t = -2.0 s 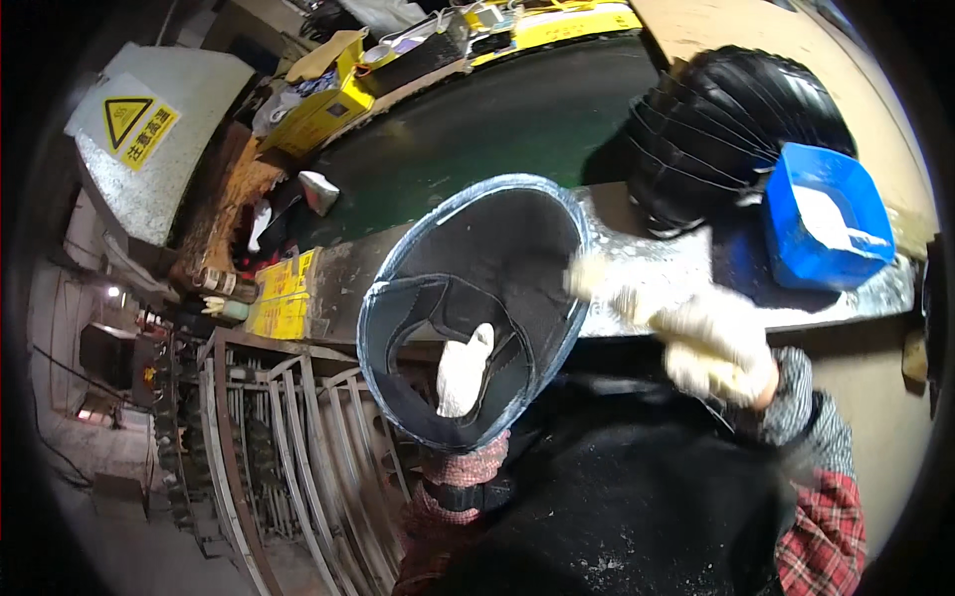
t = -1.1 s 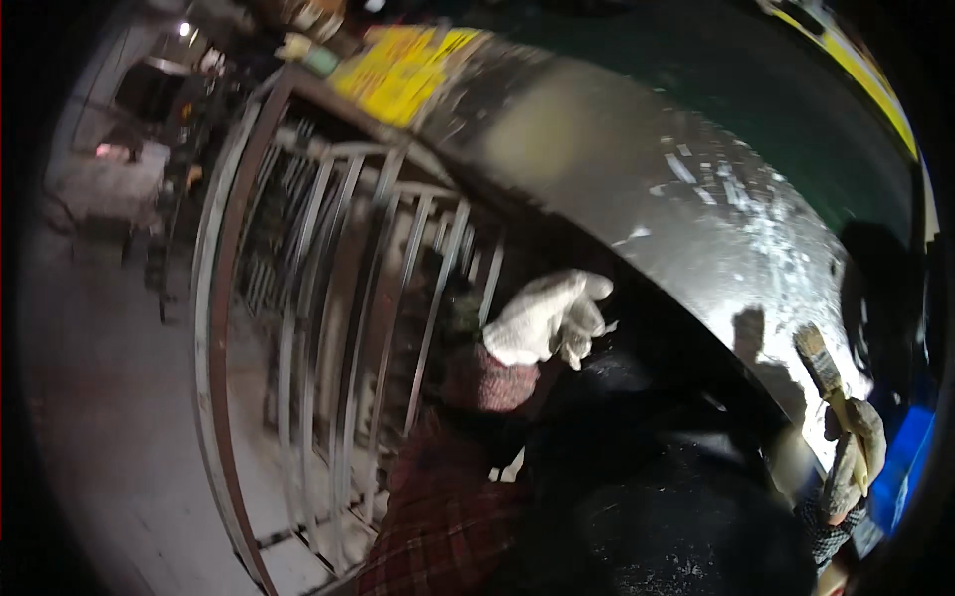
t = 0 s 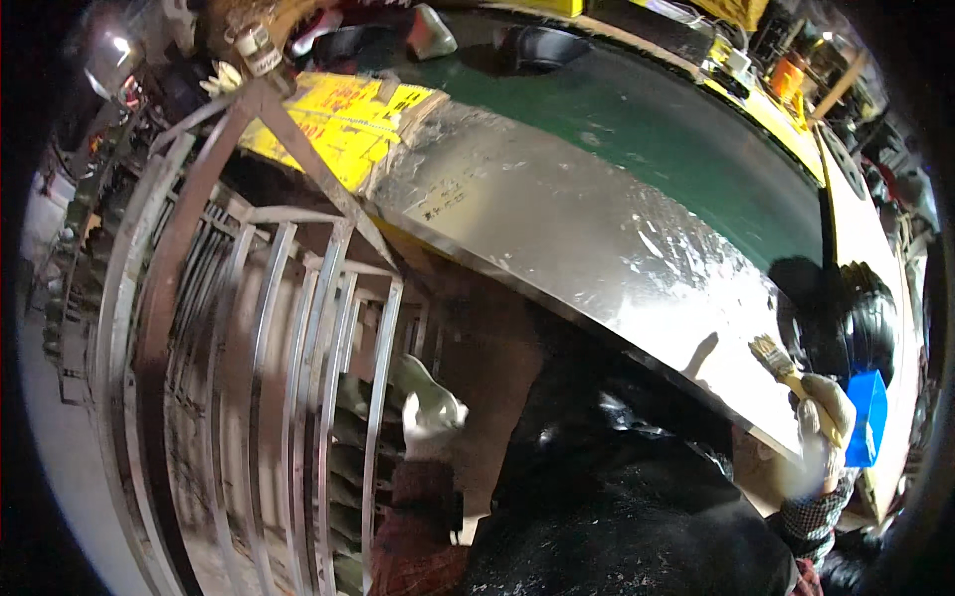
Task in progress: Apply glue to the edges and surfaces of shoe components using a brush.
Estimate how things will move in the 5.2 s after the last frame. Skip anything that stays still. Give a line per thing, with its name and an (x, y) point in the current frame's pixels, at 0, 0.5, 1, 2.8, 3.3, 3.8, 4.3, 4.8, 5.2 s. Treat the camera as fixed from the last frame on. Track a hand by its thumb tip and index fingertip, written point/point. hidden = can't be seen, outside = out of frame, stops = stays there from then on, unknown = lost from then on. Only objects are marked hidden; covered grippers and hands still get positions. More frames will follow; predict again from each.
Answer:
wooden-handled glue brush: (795, 381) (880, 383) (874, 435) (762, 473) (726, 437) (745, 425) (796, 425) (808, 475) (823, 452)
green shoe last with white insole: (424, 387) (514, 357) (556, 333) (594, 326) (580, 357) (559, 356) (504, 159) (540, 51) (540, 51)
black shoe upper: hidden hidden hidden hidden hidden hidden hidden (801, 318) (841, 260)
left hand: (421, 398)/(439, 400) (560, 518)/(634, 444) (631, 387)/(663, 406) (624, 370)/(680, 387) (574, 375)/(645, 382) (554, 381)/(618, 375) (572, 209)/(572, 218) (802, 303)/(787, 318) (851, 254)/(825, 209)
right hand: (809, 403)/(812, 384) (875, 418)/(884, 403) (882, 434)/(875, 436) (773, 487)/(767, 467) (760, 443)/(746, 426) (750, 441)/(753, 429) (789, 447)/(799, 428) (808, 494)/(811, 480) (822, 476)/(825, 461)

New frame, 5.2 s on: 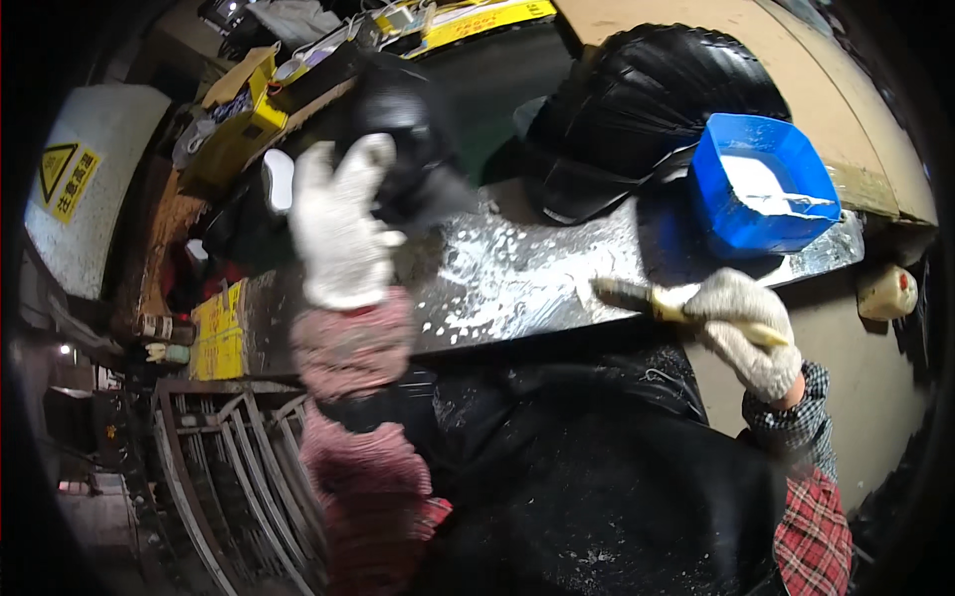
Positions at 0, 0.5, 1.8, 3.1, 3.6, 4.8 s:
wooden-handled glue brush: (675, 305) (489, 318) (516, 295) (547, 322) (588, 308) (500, 260)
black shoe upper: (406, 142) (316, 314) (391, 345) (383, 324) (377, 302) (246, 209)
left hand: (382, 138)/(356, 134) (303, 309)/(292, 294) (415, 378)/(419, 359) (393, 353)/(410, 338) (387, 323)/(402, 315) (388, 473)/(395, 474)
right hand: (705, 336)/(694, 311) (488, 328)/(492, 307) (552, 291)/(545, 278) (581, 327)/(575, 309) (619, 331)/(608, 304) (520, 277)/(515, 237)

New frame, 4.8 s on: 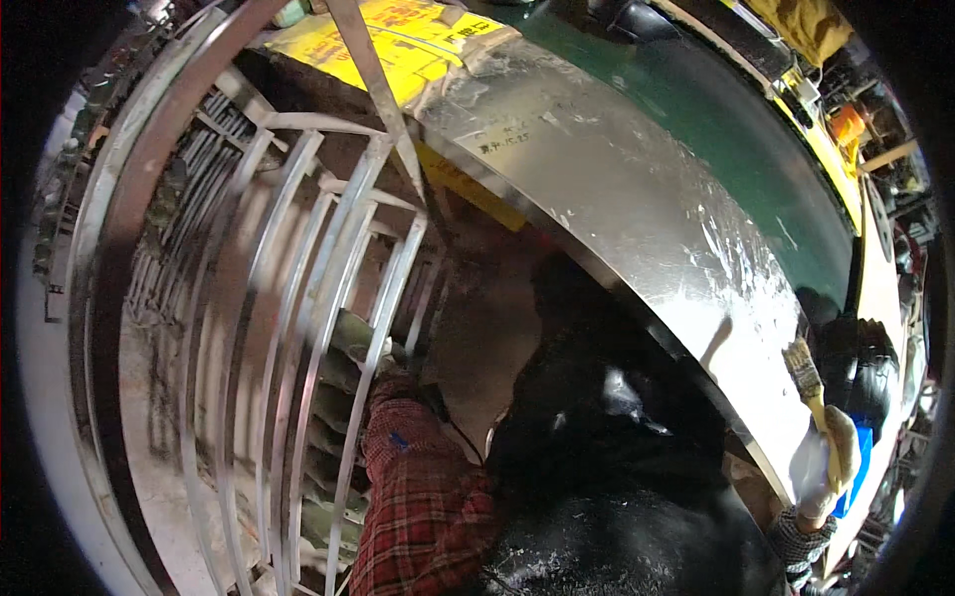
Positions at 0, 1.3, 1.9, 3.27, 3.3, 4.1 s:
wooden-handled glue brush: (815, 405) (846, 491) (809, 372) (815, 368) (808, 366) (802, 416)
green shoe last with white insole: hidden (696, 371) (696, 385) (680, 384) (675, 382) (687, 319)
left hand: (378, 330)/(380, 335) (653, 374)/(673, 397) (616, 382)/(666, 431) (596, 377)/(643, 392) (591, 378)/(638, 392) (618, 317)/(663, 355)
right hand: (825, 437)/(833, 413) (856, 488)/(849, 487) (817, 377)/(807, 362) (810, 396)/(813, 376) (805, 398)/(812, 376) (795, 427)/(804, 404)

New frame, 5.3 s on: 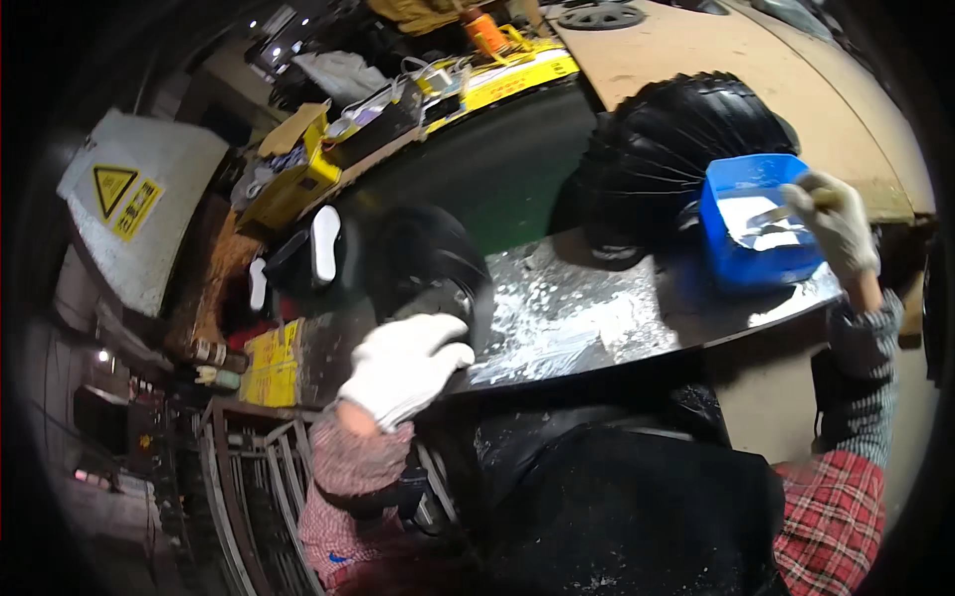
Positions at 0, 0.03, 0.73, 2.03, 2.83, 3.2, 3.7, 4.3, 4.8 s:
wooden-handled glue brush: (791, 210) (798, 205) (609, 245) (594, 338) (641, 325) (633, 309) (532, 333) (519, 379) (556, 300)
black shoe upper: (428, 276) (433, 293) (442, 355) (447, 344) (377, 345) (313, 264) stops
left hand: (456, 344)/(450, 321) (459, 362)/(454, 343) (447, 379)/(437, 404) (443, 384)/(456, 385) (344, 351)/(340, 335) (338, 313)/(344, 306) (487, 555)/(481, 560) (431, 528)/(441, 521) (415, 526)/(449, 504)
right hand: (793, 189)/(796, 196) (800, 189)/(801, 196) (653, 275)/(636, 236) (618, 331)/(613, 321) (670, 335)/(670, 317) (679, 314)/(676, 299) (548, 330)/(558, 303) (516, 388)/(540, 361) (573, 310)/(577, 281)

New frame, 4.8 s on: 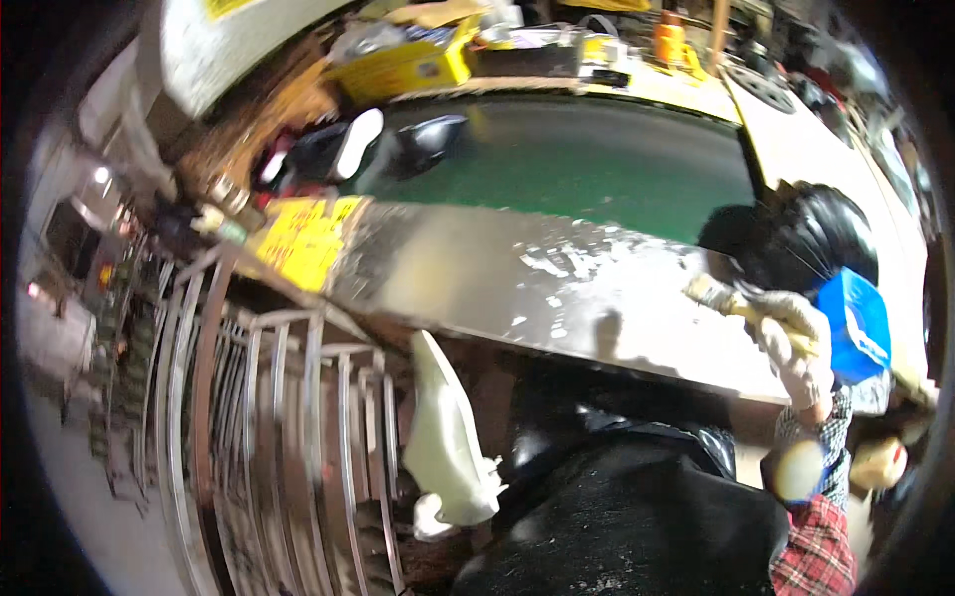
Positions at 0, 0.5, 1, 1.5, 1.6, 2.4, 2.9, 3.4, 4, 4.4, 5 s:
wooden-handled glue brush: (746, 310) (857, 330) (715, 352) (664, 270) (655, 260) (644, 426) (654, 374) (798, 323) (882, 343) (866, 334) (786, 290)
green shoe last with white insole: (446, 432) (487, 317) (494, 364) (539, 380) (544, 378) (540, 355) (520, 391) (418, 190) (398, 139) stops
black shoe upper: hidden hidden hidden hidden hidden hidden hidden hidden (706, 243) (559, 277) (541, 309)
left hand: (442, 482)/(482, 464) (596, 375)/(642, 336) (512, 386)/(573, 384) (519, 392)/(573, 389) (520, 393)/(574, 387) (514, 384)/(572, 374) (479, 402)/(555, 401) (503, 228)/(515, 232) (720, 190)/(708, 204) (598, 317)/(593, 293) (556, 340)/(553, 352)
right hand: (766, 324)/(763, 304) (860, 312)/(859, 319) (730, 365)/(725, 336) (674, 285)/(665, 280) (659, 274)/(651, 273) (681, 426)/(669, 411) (672, 389)/(657, 372) (807, 358)/(811, 337) (884, 369)/(886, 353) (869, 335)/(868, 338) (801, 312)/(797, 287)

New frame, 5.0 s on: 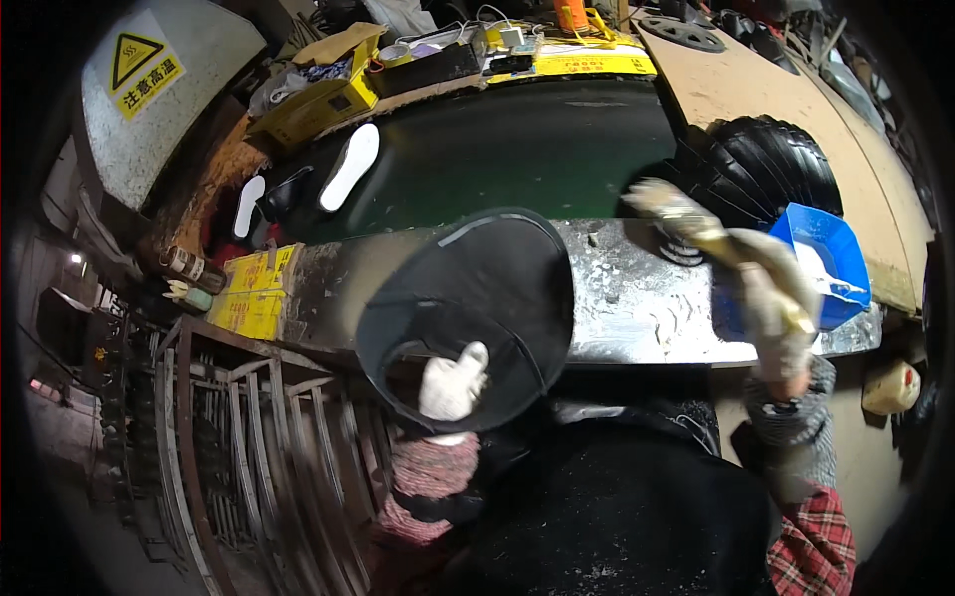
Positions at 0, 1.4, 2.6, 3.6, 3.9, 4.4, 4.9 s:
wooden-handled glue brush: (719, 246) (720, 241) (624, 325) (680, 266) (863, 241) (860, 298) (579, 318)
black shoe upper: (467, 317) (499, 321) (344, 169) stops
green shoe last with white insole: hidden hidden hidden (399, 465) (451, 347) (487, 373) (503, 375)
left hand: (477, 349)/(476, 362) (507, 334)/(532, 347) (434, 544)/(427, 544) (392, 503)/(429, 490) (420, 439)/(472, 375) (435, 407)/(520, 426) (452, 410)/(529, 412)
right hand: (744, 270)/(734, 238) (738, 268)/(727, 252) (650, 326)/(646, 307) (719, 278)/(713, 257) (866, 229)/(861, 230) (873, 286)/(867, 287) (599, 317)/(592, 305)

